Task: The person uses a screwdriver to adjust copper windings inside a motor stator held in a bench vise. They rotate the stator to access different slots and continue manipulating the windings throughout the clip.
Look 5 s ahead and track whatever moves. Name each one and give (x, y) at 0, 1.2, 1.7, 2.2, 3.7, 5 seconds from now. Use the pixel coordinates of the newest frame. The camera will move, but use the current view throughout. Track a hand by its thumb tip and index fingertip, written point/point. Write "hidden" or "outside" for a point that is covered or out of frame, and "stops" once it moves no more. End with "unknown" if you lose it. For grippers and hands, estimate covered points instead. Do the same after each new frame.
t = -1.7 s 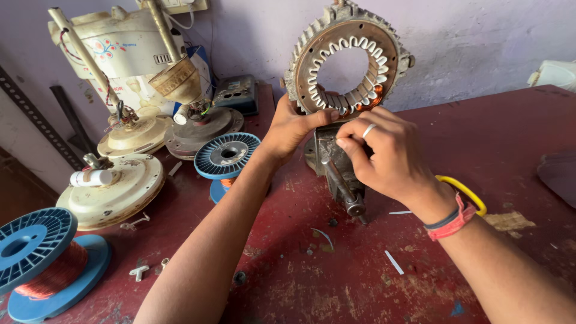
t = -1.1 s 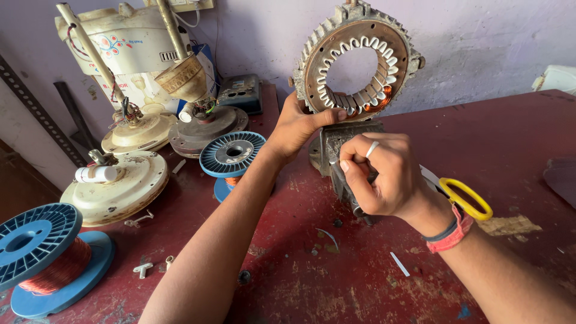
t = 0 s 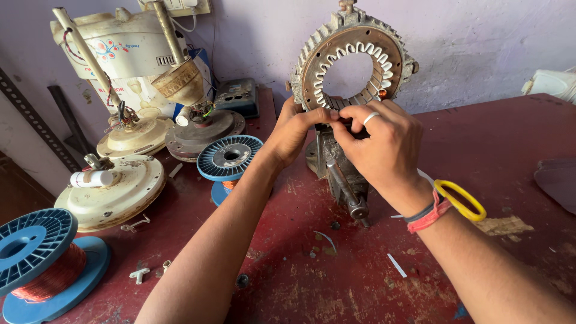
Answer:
yellow-handled screwdriver: hidden (383, 169) (404, 141) (522, 86) (467, 114) (384, 170)
left hand: (330, 116)/(334, 104) (334, 117)/(331, 104) (336, 117)/(324, 95) (339, 119)/(325, 96) (340, 115)/(321, 100) (341, 118)/(331, 102)
right hand: (337, 119)/(346, 118) (384, 166)/(397, 161) (406, 134)/(408, 145) (440, 95)/(450, 91) (394, 107)/(383, 110) (352, 124)/(354, 110)

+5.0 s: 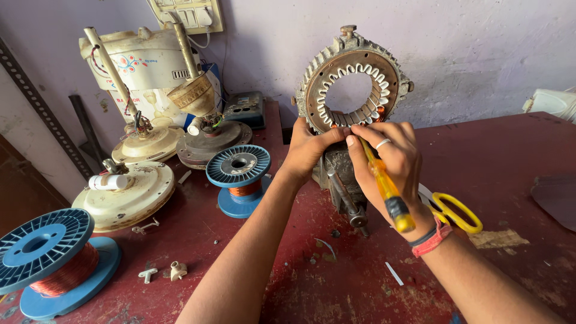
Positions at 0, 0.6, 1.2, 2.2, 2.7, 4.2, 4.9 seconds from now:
yellow-handled screwdriver: (383, 182) (389, 177) (395, 185) (402, 189) (415, 186) (466, 137) (458, 146)
right hand: (354, 138)/(356, 126) (362, 133)/(364, 136) (366, 138)/(366, 137) (369, 138)/(371, 139) (376, 134)/(373, 136) (387, 126)/(378, 129) (378, 135)/(369, 136)

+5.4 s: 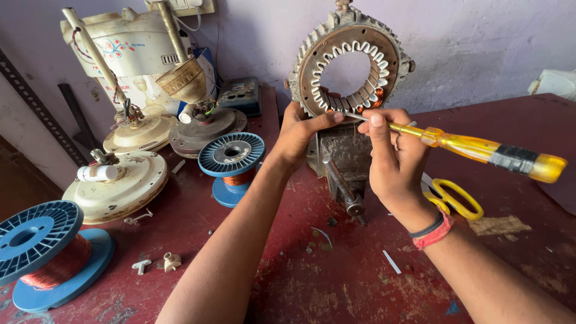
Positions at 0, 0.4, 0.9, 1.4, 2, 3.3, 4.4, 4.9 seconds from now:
yellow-handled screwdriver: (459, 144) (464, 139) (461, 134) (466, 127) (467, 127) (425, 158) (390, 183) (383, 187)
right hand: (377, 119)/(368, 119) (382, 114)/(373, 112) (378, 112)/(369, 113) (380, 111)/(372, 117) (381, 110)/(371, 111) (350, 120)/(351, 112) (339, 129)/(342, 114) (336, 131)/(340, 117)

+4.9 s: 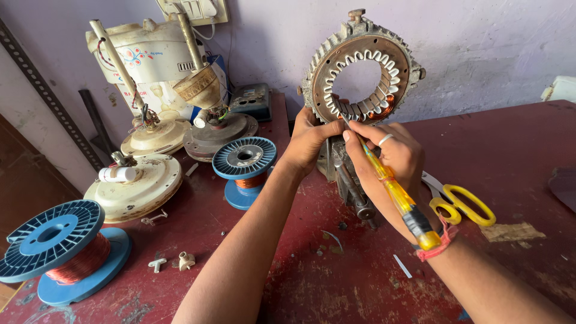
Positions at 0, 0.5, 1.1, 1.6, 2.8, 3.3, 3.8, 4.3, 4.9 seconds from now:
yellow-handled screwdriver: (394, 189) (384, 184) (365, 165) (353, 169) (353, 175) (379, 164) (357, 174) (371, 160) (366, 182)
right hand: (348, 134)/(352, 120) (345, 132)/(352, 115) (338, 118)/(348, 109) (335, 136)/(349, 119) (321, 199)/(339, 199) (359, 147)/(368, 173) (330, 177)/(351, 189) (353, 145)/(361, 170) (338, 182)/(363, 199)

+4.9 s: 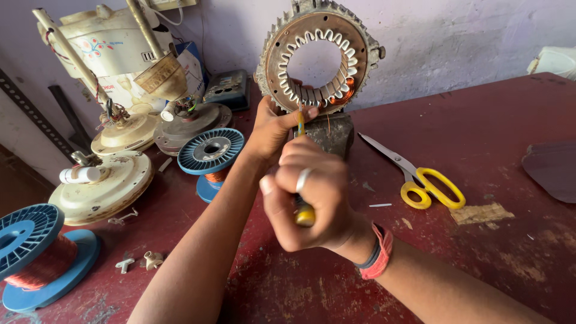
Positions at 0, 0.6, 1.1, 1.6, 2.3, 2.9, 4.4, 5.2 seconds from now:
yellow-handled screwdriver: (302, 176) (360, 191) (367, 115) (367, 117) (358, 121) (370, 115) (381, 127) (349, 132)
round motor stator with copper windings: (317, 59) (317, 59) (317, 59) (317, 59) (313, 65) stops
grey metal bench vise: (324, 148) (324, 148) (324, 148) (316, 159) stops
left hand: (312, 112)/(292, 96) (306, 114)/(300, 89) (292, 138)/(290, 104) (310, 140)/(307, 138) (300, 135)/(303, 135) (292, 135)/(291, 131) (284, 160)/(270, 166) (260, 144)/(264, 141)
right hand: (272, 177)/(300, 194) (327, 188)/(337, 192) (352, 111)/(359, 116) (353, 118)/(347, 116) (346, 128)/(346, 122) (355, 121)/(357, 125) (382, 136)/(384, 127) (353, 141)/(356, 126)

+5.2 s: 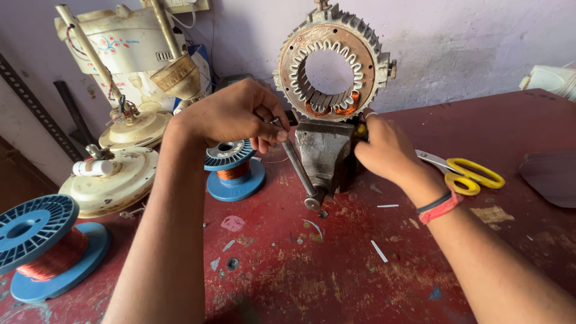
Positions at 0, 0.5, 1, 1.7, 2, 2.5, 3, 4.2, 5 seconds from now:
yellow-handled screwdriver: (362, 131) (376, 125) (399, 110) (356, 130) (399, 120) (452, 152) (426, 111) (398, 126) (369, 132)
round motor stator with copper windings: (331, 67) (340, 63) (342, 66) (337, 66) (345, 60) (361, 56) (369, 53) (350, 55) (350, 55)
grey metal bench vise: (328, 156) (341, 152) (340, 156) (333, 153) (339, 149) (339, 143) (332, 146) (335, 162) (335, 162)
left hand: (285, 137)/(287, 135) (334, 117)/(333, 139) (277, 131)/(286, 126) (299, 126)/(304, 94) (293, 127)/(293, 112) (280, 121)/(291, 118) (295, 131)/(296, 133) (291, 140)/(296, 138) (309, 126)/(319, 96)
right hand: (367, 141)/(369, 127) (372, 132)/(371, 123) (378, 111)/(381, 128) (329, 161)/(356, 138) (367, 149)/(385, 112) (411, 129)/(410, 106) (405, 112)/(425, 112) (388, 131)/(396, 123) (342, 127)/(364, 127)

